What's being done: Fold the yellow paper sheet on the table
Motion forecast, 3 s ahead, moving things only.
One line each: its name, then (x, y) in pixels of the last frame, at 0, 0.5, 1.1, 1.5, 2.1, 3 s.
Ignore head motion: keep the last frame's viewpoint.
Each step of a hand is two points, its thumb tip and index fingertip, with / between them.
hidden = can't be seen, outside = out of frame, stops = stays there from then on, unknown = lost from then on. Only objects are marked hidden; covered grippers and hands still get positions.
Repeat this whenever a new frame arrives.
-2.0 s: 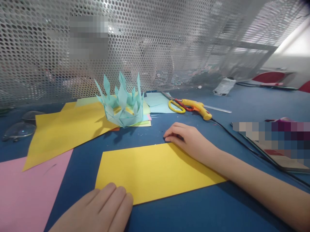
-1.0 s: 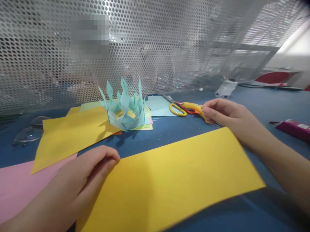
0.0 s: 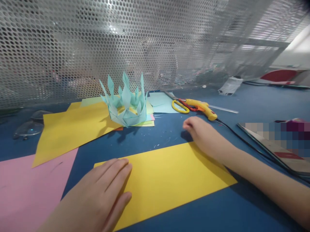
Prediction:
folded yellow paper sheet: (162, 180) (157, 182) (153, 184) stops
left hand: (126, 193)/(132, 170) (123, 192)/(134, 173) (124, 194)/(114, 167) (129, 184)/(119, 162) (122, 189)/(119, 165) (106, 182)/(112, 172)
right hand: (186, 124)/(186, 130) (173, 137)/(169, 138) (173, 143)/(171, 140) (174, 142)/(174, 139) (171, 151)/(156, 151) (166, 147)/(149, 153)

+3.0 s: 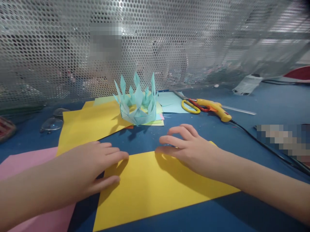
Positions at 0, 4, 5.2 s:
folded yellow paper sheet: (162, 182) (173, 172) (173, 172)
left hand: (120, 175)/(125, 167) (129, 178)/(130, 168) (137, 174)/(138, 150)
right hand: (177, 146)/(159, 151) (218, 152)/(200, 149) (215, 145)/(187, 143)

